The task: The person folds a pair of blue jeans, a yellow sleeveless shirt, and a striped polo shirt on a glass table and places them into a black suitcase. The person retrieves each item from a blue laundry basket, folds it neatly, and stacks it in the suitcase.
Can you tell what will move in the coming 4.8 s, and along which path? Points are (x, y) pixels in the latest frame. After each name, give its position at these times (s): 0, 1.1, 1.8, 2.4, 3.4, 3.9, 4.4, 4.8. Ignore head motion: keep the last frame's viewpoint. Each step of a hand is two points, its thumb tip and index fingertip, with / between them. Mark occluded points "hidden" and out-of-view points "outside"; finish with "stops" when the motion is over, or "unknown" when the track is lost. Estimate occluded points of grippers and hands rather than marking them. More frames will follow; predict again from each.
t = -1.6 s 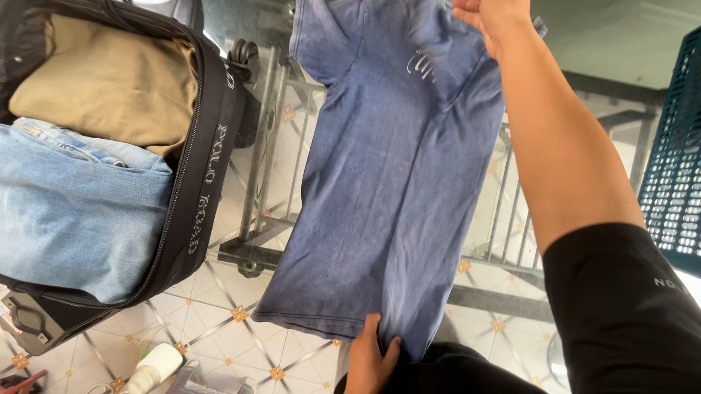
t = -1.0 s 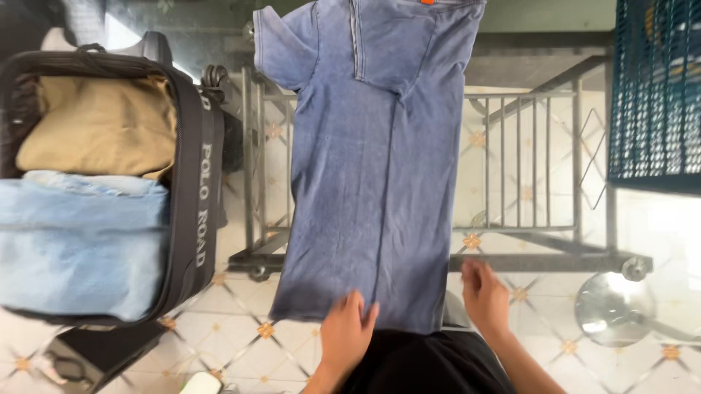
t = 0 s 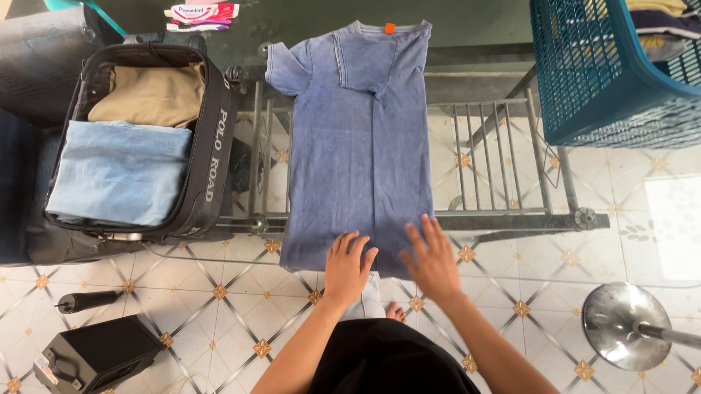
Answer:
blue t-shirt: (359, 148) (359, 148) (374, 130) (382, 105) (414, 116) (417, 110) (415, 109) (423, 125)
left hand: (374, 250)/(366, 237) (376, 92)/(367, 67) (387, 78)/(376, 48) (321, 108)/(305, 106) (402, 265)/(406, 252) (403, 267)/(406, 255) (396, 264)/(397, 253) (392, 263)/(392, 254)
right hand: (404, 252)/(412, 228) (438, 97)/(448, 89) (442, 40)/(442, 36) (343, 59)/(348, 40) (449, 24)/(451, 24) (456, 24)/(458, 19) (398, 25)/(401, 18) (403, 18)/(405, 7)

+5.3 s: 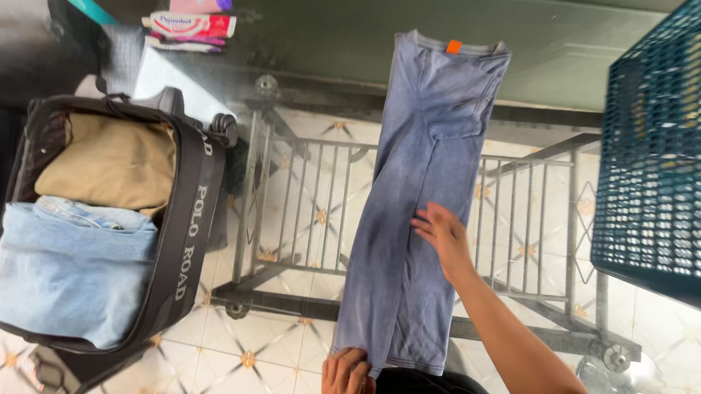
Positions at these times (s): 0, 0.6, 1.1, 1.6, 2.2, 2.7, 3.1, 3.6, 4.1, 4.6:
blue t-shirt: (422, 197) (406, 223) (399, 226) (416, 219) (416, 241) (419, 254) (431, 289) (431, 289) (422, 317) (424, 287)
left hand: (368, 367)/(365, 362) (380, 379)/(376, 374) (386, 384)/(389, 375) (368, 360)/(363, 350) (353, 333)/(338, 313) (354, 346)/(340, 334) (405, 332)/(399, 305) (407, 376)/(388, 330) (368, 386)/(381, 373) (362, 349)/(363, 336)
right hand: (434, 209)/(428, 204) (431, 174)/(411, 178) (436, 205)/(399, 206) (406, 320)/(402, 318) (425, 351)/(452, 341) (444, 340)/(464, 326) (419, 334)/(432, 310) (416, 385)/(410, 347) outside/(416, 383) (451, 351)/(438, 331)

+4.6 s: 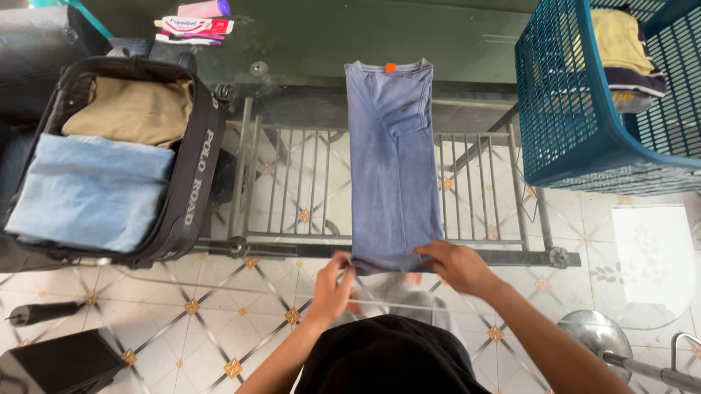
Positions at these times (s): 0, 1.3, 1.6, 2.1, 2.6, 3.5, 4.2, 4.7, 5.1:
blue t-shirt: (394, 170) (403, 149) (401, 145) (403, 146) (394, 171) (389, 168) (395, 155) (389, 164) (382, 176)
left hand: (351, 268)/(352, 260) (367, 191)/(347, 173) (361, 180)/(352, 159) (372, 243)/(355, 227) (354, 272)/(356, 253) (347, 195)/(344, 190) (384, 192)/(379, 166) (356, 224)/(341, 199) (342, 233)/(344, 222)
right hand: (430, 264)/(417, 249) (439, 193)/(448, 183) (439, 195)/(446, 189) (434, 240)/(454, 223) (430, 267)/(434, 270) (441, 200)/(446, 201) (392, 198)/(396, 175) (412, 230)/(420, 205) (417, 233)/(413, 222)

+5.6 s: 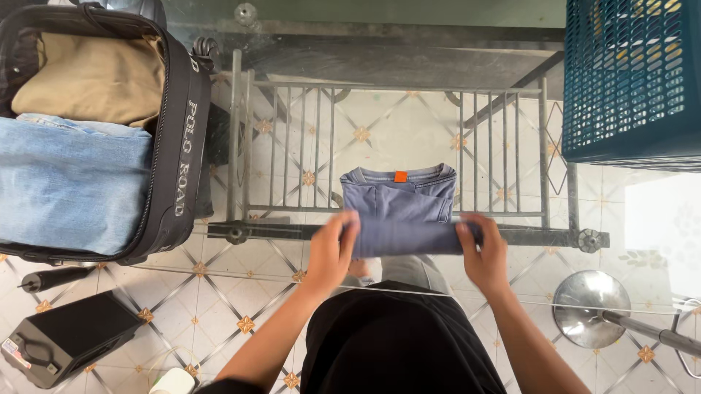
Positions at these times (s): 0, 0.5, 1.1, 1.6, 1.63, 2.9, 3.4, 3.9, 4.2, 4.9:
blue t-shirt: (401, 217) (405, 207) (395, 207) (398, 207) (398, 208) (390, 329) outside outside (82, 336) (49, 154)
left hand: (353, 227)/(353, 218) (366, 182)/(357, 167) (385, 208)/(369, 177) (363, 199)/(340, 173) (362, 201)/(337, 175) (281, 381)/(329, 352) outside outside outside/(47, 337) outside/(29, 152)
right hand: (460, 227)/(465, 218) (436, 181)/(446, 166) (399, 207)/(406, 177) (430, 193)/(453, 170) (432, 195)/(458, 173) (452, 281)/(409, 272) (354, 380)/(302, 374) (243, 336)/(204, 335) (201, 261)/(166, 267) (163, 112)/(166, 128)

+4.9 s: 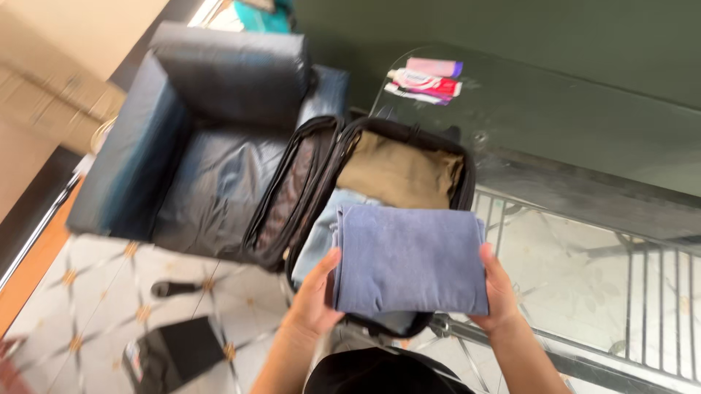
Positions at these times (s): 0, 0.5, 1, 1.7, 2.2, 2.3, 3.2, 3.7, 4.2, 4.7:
blue t-shirt: (410, 260) (406, 171) (409, 166) (412, 171) stops
left hand: (336, 248)/(366, 240) (372, 173)/(367, 140) (408, 189)/(400, 156) (409, 193)/(400, 158) (442, 198)/(441, 174) (472, 217)/(474, 192) outside outside outside outside
right hand: (485, 243)/(448, 242) (438, 188)/(456, 173) (414, 193)/(434, 171) (413, 198)/(439, 175) (456, 205)/(473, 189) (486, 224)/(505, 208) outside outside outside outside

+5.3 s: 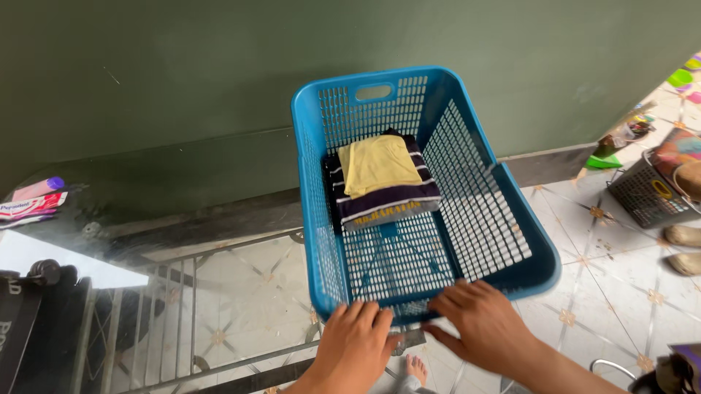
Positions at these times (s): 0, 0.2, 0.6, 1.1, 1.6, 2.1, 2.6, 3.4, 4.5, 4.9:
yellow sleeveless shirt: (378, 165) (378, 165) (378, 165) (359, 172) (367, 152) (339, 154) (226, 192) outside outside outside
left hand: (396, 340)/(385, 322) (398, 364)/(376, 345) (372, 208)/(363, 184) (361, 193)/(361, 168) (348, 133)/(327, 137) (311, 141)/(323, 123) (157, 270)/(145, 226) outside outside outside
right hand: (423, 334)/(432, 313) (428, 353)/(427, 332) (388, 214)/(387, 191) (380, 201)/(375, 176) (383, 118)/(380, 128) (368, 101)/(355, 116) (366, 132)/(346, 134) outside outside outside

